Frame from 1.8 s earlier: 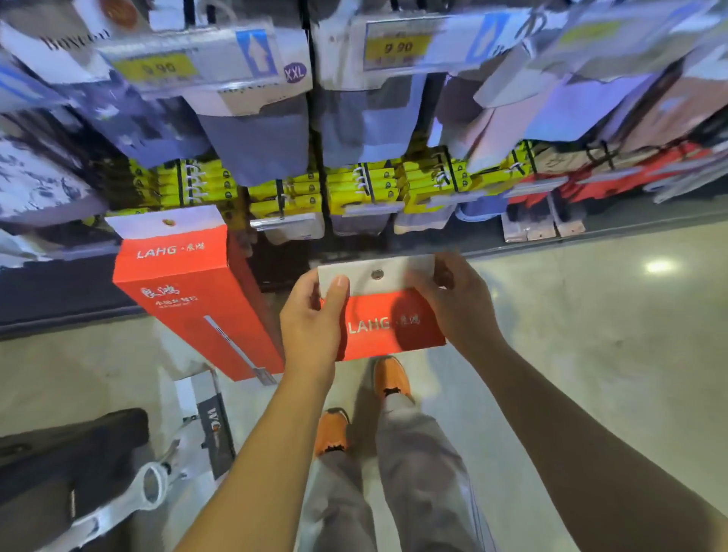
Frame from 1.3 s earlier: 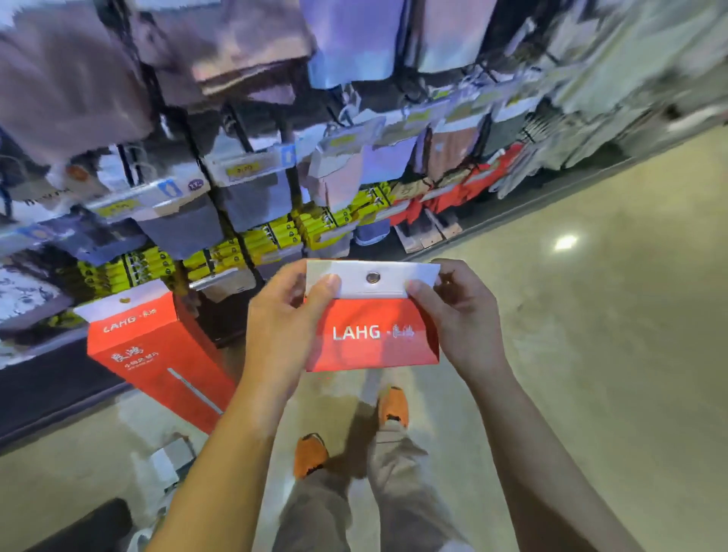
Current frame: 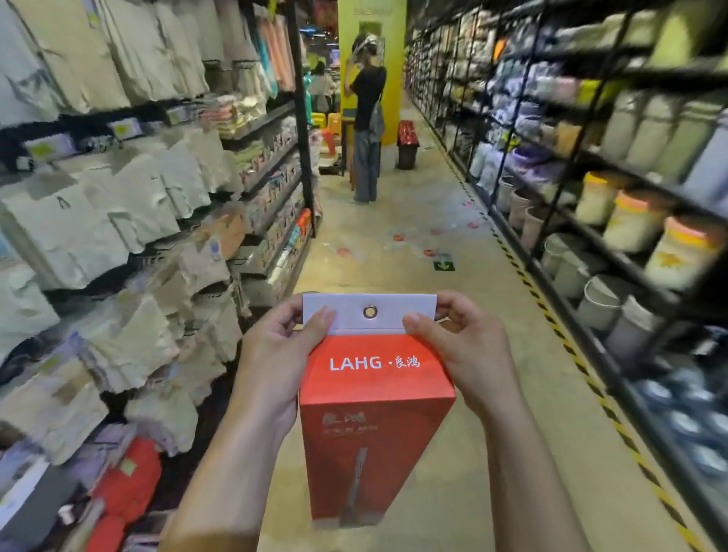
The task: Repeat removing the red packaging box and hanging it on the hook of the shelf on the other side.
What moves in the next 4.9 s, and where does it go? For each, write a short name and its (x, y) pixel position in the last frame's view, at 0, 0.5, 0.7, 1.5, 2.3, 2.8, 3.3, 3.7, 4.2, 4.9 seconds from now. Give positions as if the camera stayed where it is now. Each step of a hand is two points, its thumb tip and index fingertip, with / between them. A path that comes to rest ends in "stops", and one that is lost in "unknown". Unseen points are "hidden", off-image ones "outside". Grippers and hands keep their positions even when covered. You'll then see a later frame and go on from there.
red LAHG packaging box: (366, 415) (492, 304) (540, 282) (699, 221) outside outside outside outside outside outside
left hand: (333, 312)/(333, 303) (489, 235)/(493, 228) (551, 217)/(556, 210) (710, 175)/(716, 168) outside outside outside outside outside outside
right hand: (408, 318)/(414, 309) (551, 254)/(560, 245) (614, 244)/(624, 235) outside outside outside outside outside outside outside

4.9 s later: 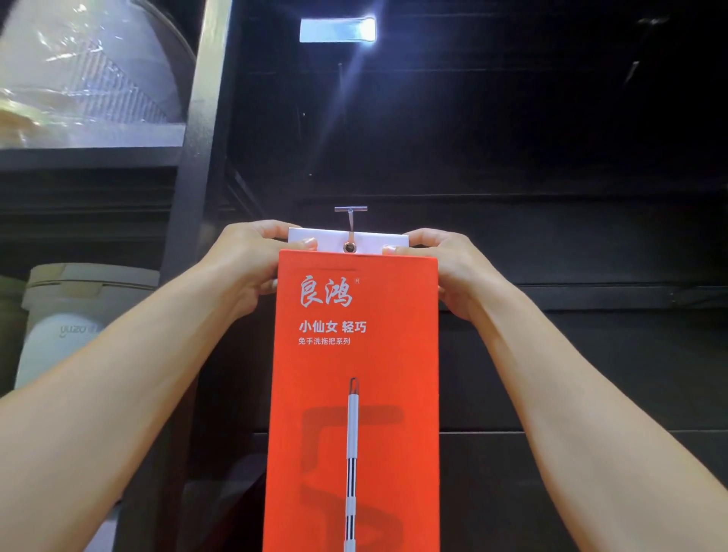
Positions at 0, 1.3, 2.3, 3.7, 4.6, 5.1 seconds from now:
red LAHG packaging box: (355, 410) (362, 391) (366, 501) outside hidden hidden
left hand: (318, 233)/(313, 237) (328, 280)/(323, 281) (340, 318)/(330, 294) unknown
right hand: (385, 250)/(390, 252) (381, 291)/(387, 291) (380, 321)/(397, 300) unknown

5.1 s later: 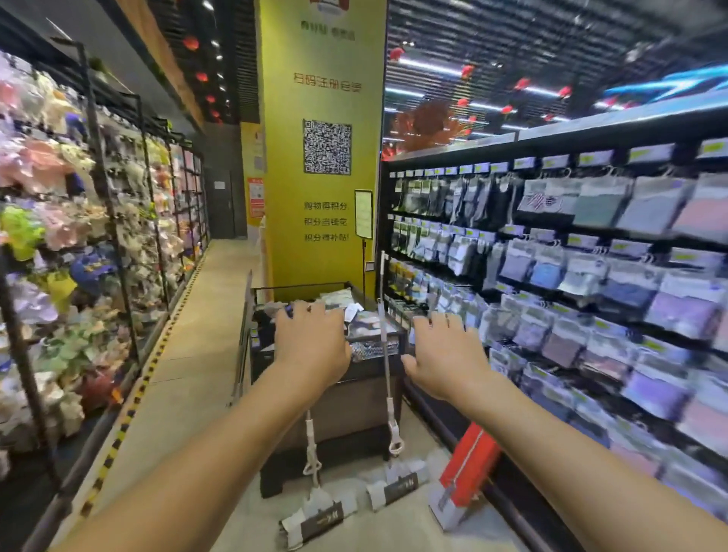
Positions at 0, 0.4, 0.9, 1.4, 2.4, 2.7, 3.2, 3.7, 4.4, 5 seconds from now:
red LAHG packaging box: (466, 472) (466, 472) (466, 472) (466, 472) (466, 472) (466, 472) (483, 464) (480, 468) (496, 419) (539, 455)
left hand: (344, 337)/(335, 315) (405, 320)/(402, 305) (424, 291)/(421, 280) (443, 295)/(441, 290) (486, 363)/(488, 363) (498, 389)/(495, 388) (503, 402)/(496, 402) (491, 404)/(490, 401) (496, 352)/(499, 352) (544, 360)/(547, 359)
right hand: (402, 352)/(421, 327) (445, 331)/(462, 319) (452, 300)/(464, 293) (464, 304)/(475, 300) (500, 378)/(516, 382) (502, 401)/(515, 410) (514, 412)/(520, 422) (505, 418)/(503, 419) (509, 367)/(510, 367) (555, 385)/(558, 383)

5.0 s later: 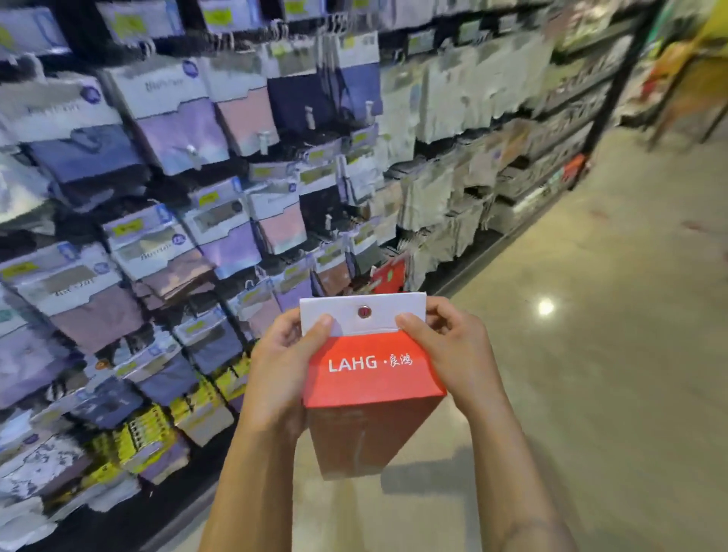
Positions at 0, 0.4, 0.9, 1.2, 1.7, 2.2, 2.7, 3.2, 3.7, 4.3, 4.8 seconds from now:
red LAHG packaging box: (366, 393) (544, 348) outside outside outside outside outside outside hidden hidden hidden
left hand: (329, 320)/(329, 314) (588, 255)/(585, 244) outside outside outside outside outside unknown
right hand: (404, 318)/(404, 311) (670, 271)/(672, 265) outside outside outside outside outside unknown

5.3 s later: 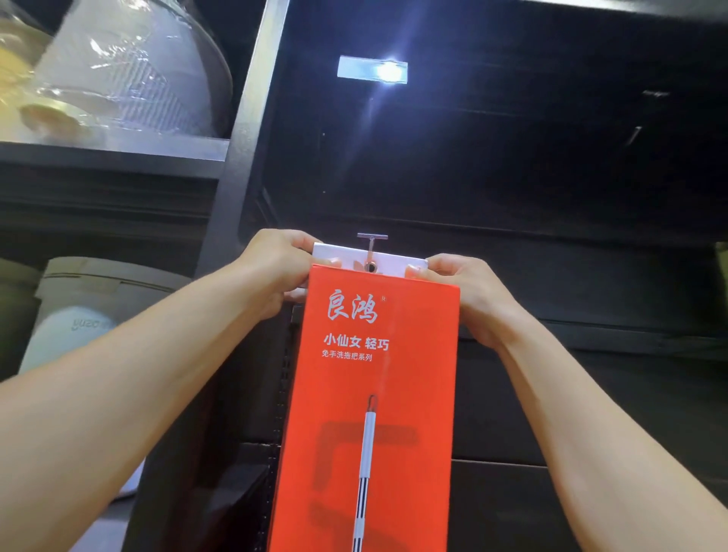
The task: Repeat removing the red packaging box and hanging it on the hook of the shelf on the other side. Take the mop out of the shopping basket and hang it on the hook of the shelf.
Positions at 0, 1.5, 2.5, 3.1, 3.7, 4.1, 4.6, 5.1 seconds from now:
red LAHG packaging box: (370, 415) (363, 428) (336, 538) (336, 538) hidden hidden hidden hidden
left hand: (341, 253)/(331, 255) (341, 283)/(329, 283) (382, 364)/(360, 318) outside unknown
right hand: (408, 268)/(409, 283) (400, 295)/(408, 308) (427, 363)/(459, 329) outside unknown

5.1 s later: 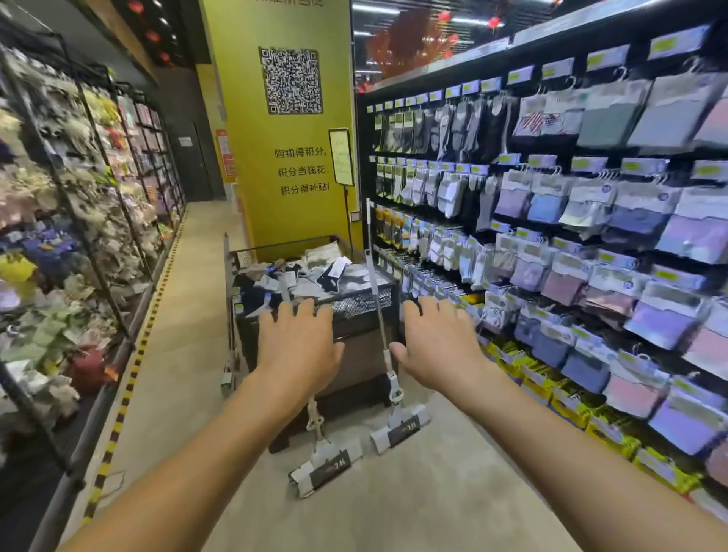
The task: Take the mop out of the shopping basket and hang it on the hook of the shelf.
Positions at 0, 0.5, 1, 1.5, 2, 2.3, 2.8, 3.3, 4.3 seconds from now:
sponge mop with gray grip: (383, 344) (383, 344) (383, 344) (383, 344) (383, 344) (383, 344) (376, 336) (373, 301) (310, 223)
left hand: (346, 337)/(328, 306) (371, 289)/(357, 276) (369, 263)/(359, 254) (380, 269)/(369, 265) (381, 289)/(369, 289) (384, 308)/(367, 311) (385, 324)/(382, 326) (390, 291)/(388, 293) (360, 228)/(356, 231)
right hand: (392, 340)/(412, 315) (404, 291)/(414, 274) (397, 261)/(408, 252) (403, 260)/(408, 254) (390, 262)/(392, 258) (373, 267)/(373, 261) (371, 273)/(368, 272) (376, 234)/(375, 232) (345, 118)/(335, 126)

